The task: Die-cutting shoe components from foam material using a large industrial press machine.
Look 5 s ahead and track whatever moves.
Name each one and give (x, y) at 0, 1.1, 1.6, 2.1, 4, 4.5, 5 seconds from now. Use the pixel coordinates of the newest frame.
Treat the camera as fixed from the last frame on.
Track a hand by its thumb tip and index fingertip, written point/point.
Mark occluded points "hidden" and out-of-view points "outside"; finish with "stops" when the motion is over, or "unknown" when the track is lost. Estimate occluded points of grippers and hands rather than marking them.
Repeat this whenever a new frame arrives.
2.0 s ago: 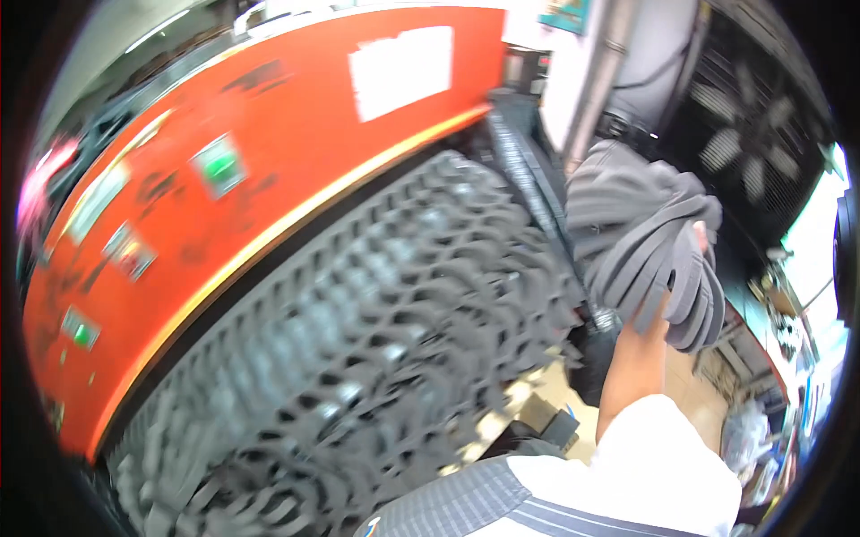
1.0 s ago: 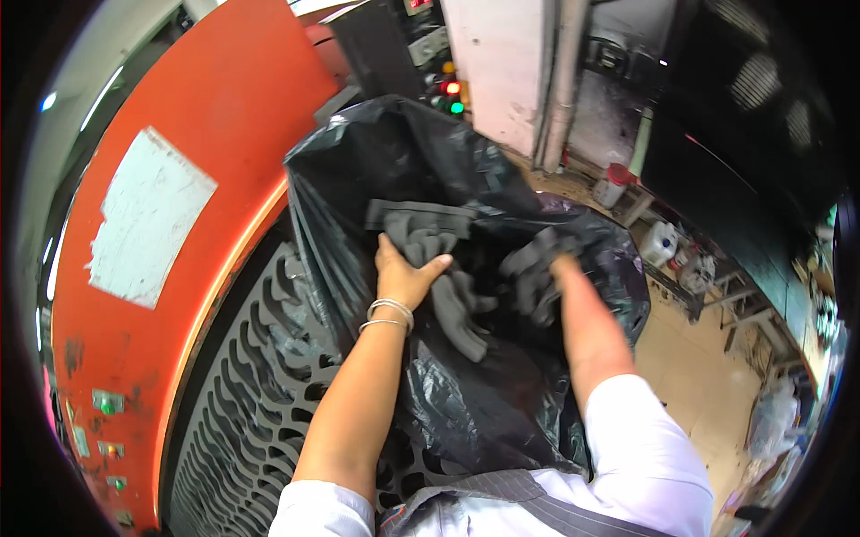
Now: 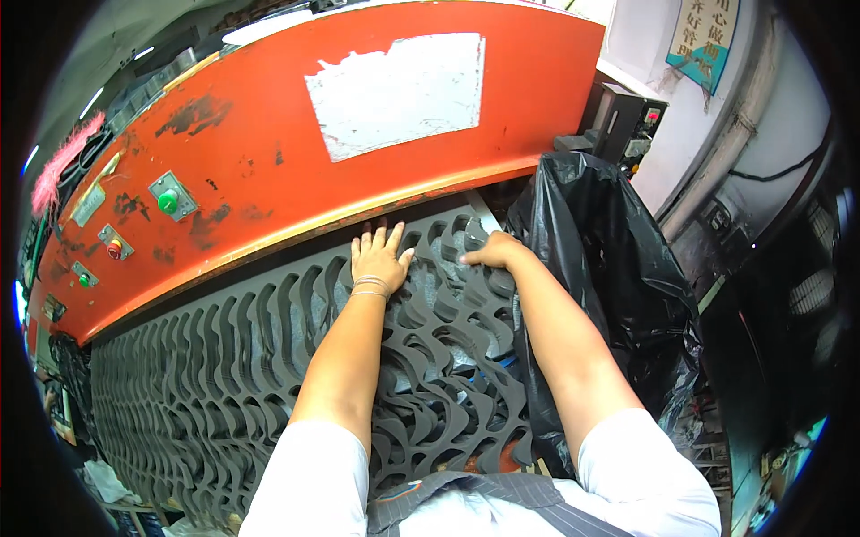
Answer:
gray foam scrap lattice: (289, 362) (315, 409) (241, 397) (255, 411) (172, 430) (163, 413) (150, 426)
left hand: (410, 251)/(399, 221) (295, 347)/(266, 326) (245, 475)/(252, 468) (228, 365)/(227, 365) (131, 417)/(131, 401) (130, 381)/(133, 382) (103, 378)/(103, 367)
right hand: (461, 266)/(486, 247) (463, 321)/(428, 332) (315, 339)/(358, 327) (248, 372)/(283, 352) (142, 389)/(158, 371) (121, 432)/(137, 423) (128, 396)/(136, 382)

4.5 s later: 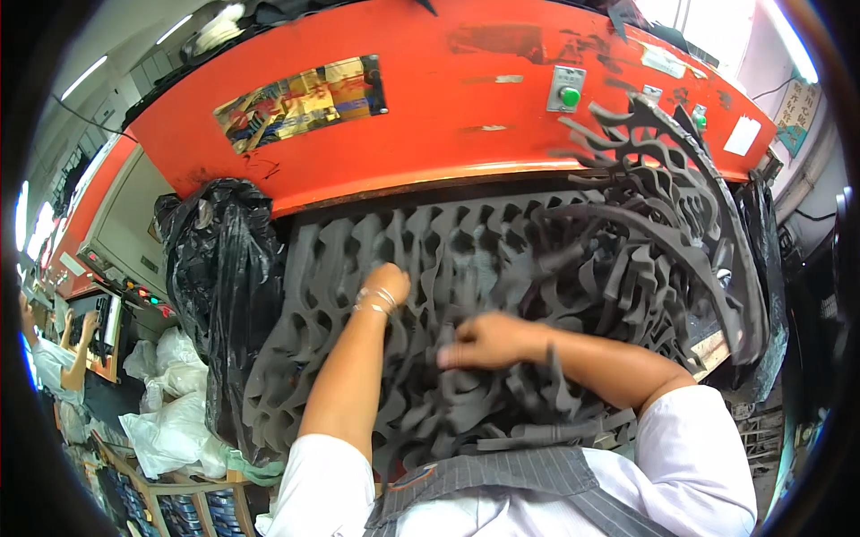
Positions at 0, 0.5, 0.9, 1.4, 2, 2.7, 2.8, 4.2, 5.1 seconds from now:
gray foam scrap lattice: (517, 315) (470, 345) (478, 315) (473, 347) (441, 340) (426, 346) (423, 339) (439, 342) (388, 349)
left hand: (403, 277)/(391, 283) (362, 264)/(346, 247) (370, 272)/(359, 264) (345, 289)/(333, 285) (330, 292)/(315, 285) (320, 285)/(312, 286) (315, 289)/(307, 291) (345, 289)/(340, 278) (349, 306)/(340, 292)
right hand: (447, 363)/(465, 341) (403, 303)/(425, 278) (397, 354)/(409, 315) (374, 317)/(383, 296) (366, 298)/(378, 285) (328, 303)/(351, 287) (327, 313)/(342, 300) (434, 339)/(437, 321) (325, 438)/(330, 407)

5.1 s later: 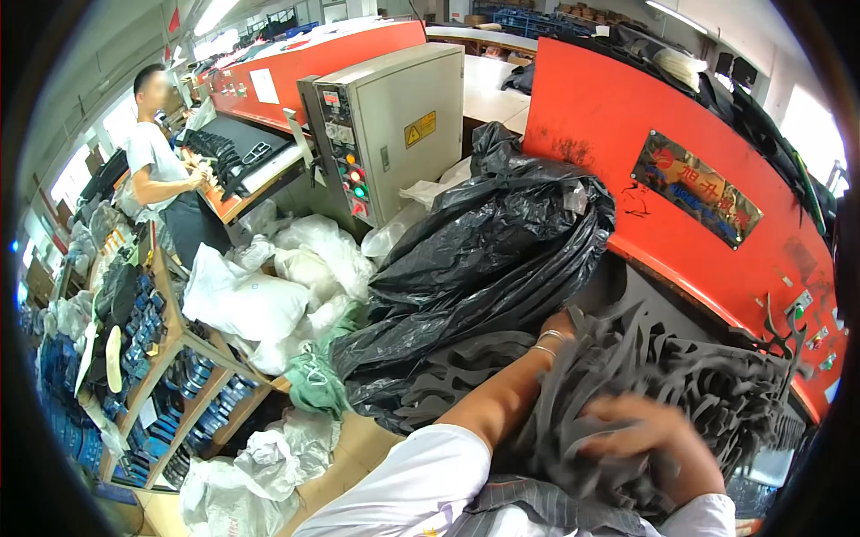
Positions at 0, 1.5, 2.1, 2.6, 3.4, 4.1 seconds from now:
gray foam scrap lattice: (632, 396) (695, 449) (657, 402) (641, 412) (635, 358) (410, 346)
large black plastic bag: (477, 268) (477, 268) (477, 268) (492, 314) (371, 347) (284, 452)
right hand: (587, 448)/(586, 421) (753, 359)/(751, 358) unknown

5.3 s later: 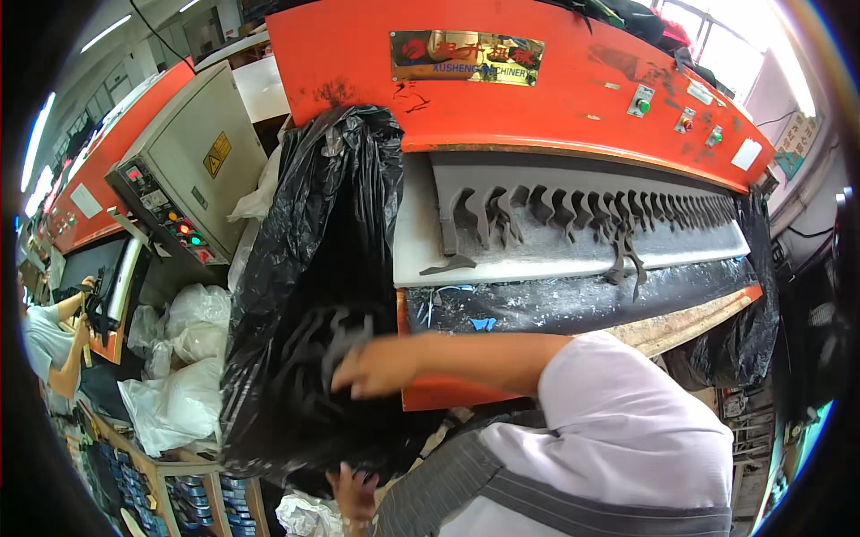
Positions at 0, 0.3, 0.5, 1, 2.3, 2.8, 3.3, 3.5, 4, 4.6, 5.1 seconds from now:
large dark gray foam sheet: (585, 192) (585, 192) (585, 192) (585, 192) (585, 192) (585, 192) (593, 201) (596, 201) (571, 195) (589, 220) (589, 225)
large black plastic bag: (316, 302) (328, 283) (308, 272) (290, 323) (368, 236) stops
small gray foam scrap: (450, 264) (392, 264) hidden hidden hidden hidden hidden hidden hidden hidden hidden
left hand: (341, 469)/(343, 462) (359, 400)/(367, 403) (307, 403)/(312, 390) (115, 453)/(117, 431) unknown
right hand: (364, 394)/(346, 386) (458, 285)/(451, 267) (512, 252)/(505, 244) (610, 251)/(626, 253) (402, 279)/(394, 263) (673, 177)/(670, 184) (677, 176)/(668, 182) (671, 180)/(663, 188) (655, 175)/(646, 183) (680, 208)/(674, 214) (702, 214)/(694, 218)

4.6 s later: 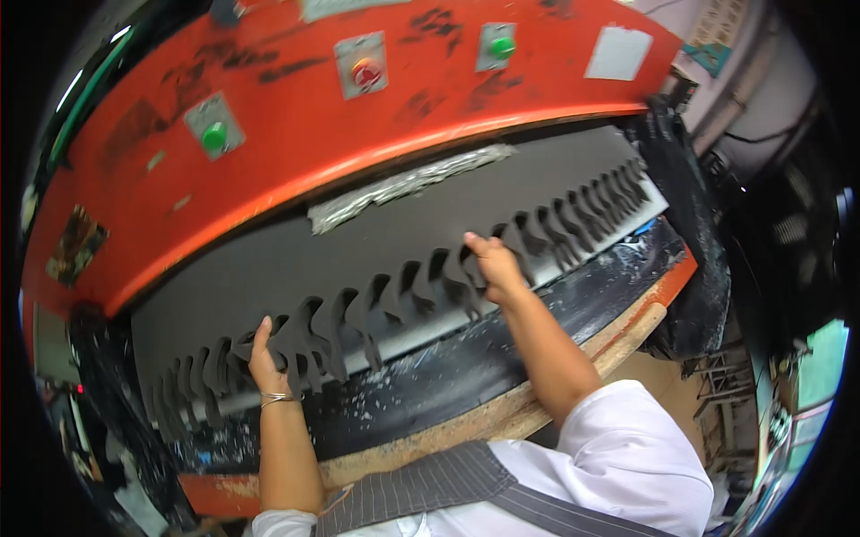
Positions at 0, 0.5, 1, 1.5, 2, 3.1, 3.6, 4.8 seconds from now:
large dark gray foam sheet: (383, 255) (381, 265) (370, 293) (392, 271) stops
tape-wrapped rectangular die: (410, 185) (410, 185) (410, 185) (396, 201) hidden hidden hidden hidden
curved metal cutting die: hidden hidden hidden hidden hidden outside (510, 150) (551, 458)
left hand: (263, 318)/(274, 315) (272, 351)/(278, 348) (341, 449)/(341, 441) (367, 355)/(349, 323) (368, 355)/(347, 324) (380, 417)/(331, 382) (536, 244)/(457, 177) (555, 484)/(570, 422)
right hand: (467, 236)/(469, 240) (500, 247)/(491, 253) (505, 273)/(537, 260) (377, 237)/(440, 207) (371, 149)/(390, 120) outside (588, 192)/(568, 167) (649, 330)/(609, 316)

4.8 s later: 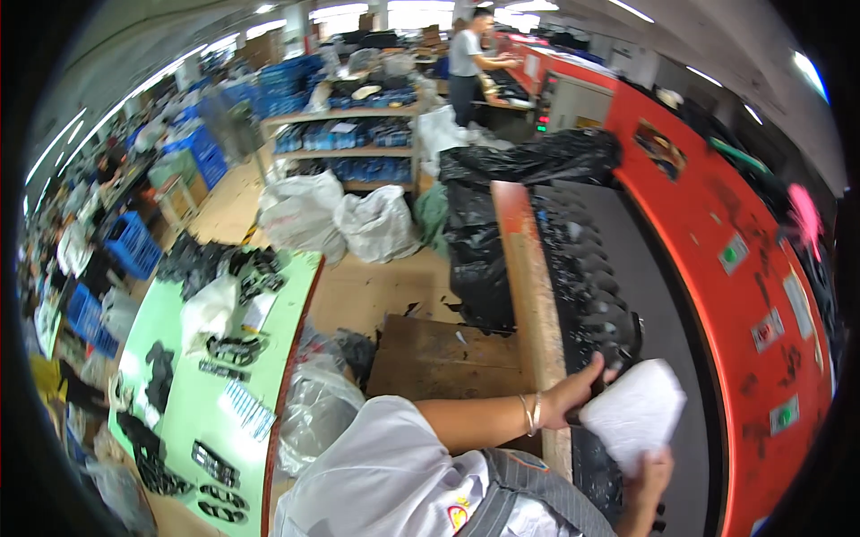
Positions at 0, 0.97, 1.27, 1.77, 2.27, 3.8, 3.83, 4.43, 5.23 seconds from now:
curved metal cutting die: (621, 349) (469, 238) (437, 216) (570, 177) (607, 220) hidden hidden hidden hidden
white flat pad: (634, 412) (395, 246) (680, 217) hidden hidden hidden hidden hidden hidden
left hand: (599, 349)/(626, 377) (389, 241)/(402, 248) (440, 187)/(454, 200) (558, 183)/(561, 174) (596, 206)/(608, 200) (604, 176)/(607, 169) (619, 184)/(622, 181) (687, 258)/(681, 262) (559, 237)/(559, 240)
right hand: (656, 457)/(662, 433) (422, 267)/(425, 285) (676, 259)/(672, 266) (795, 298)/(789, 301) (617, 226)/(627, 224) (675, 241)/(685, 252) (705, 268)/(710, 279) (787, 434)/(780, 465) (543, 251)/(563, 252)

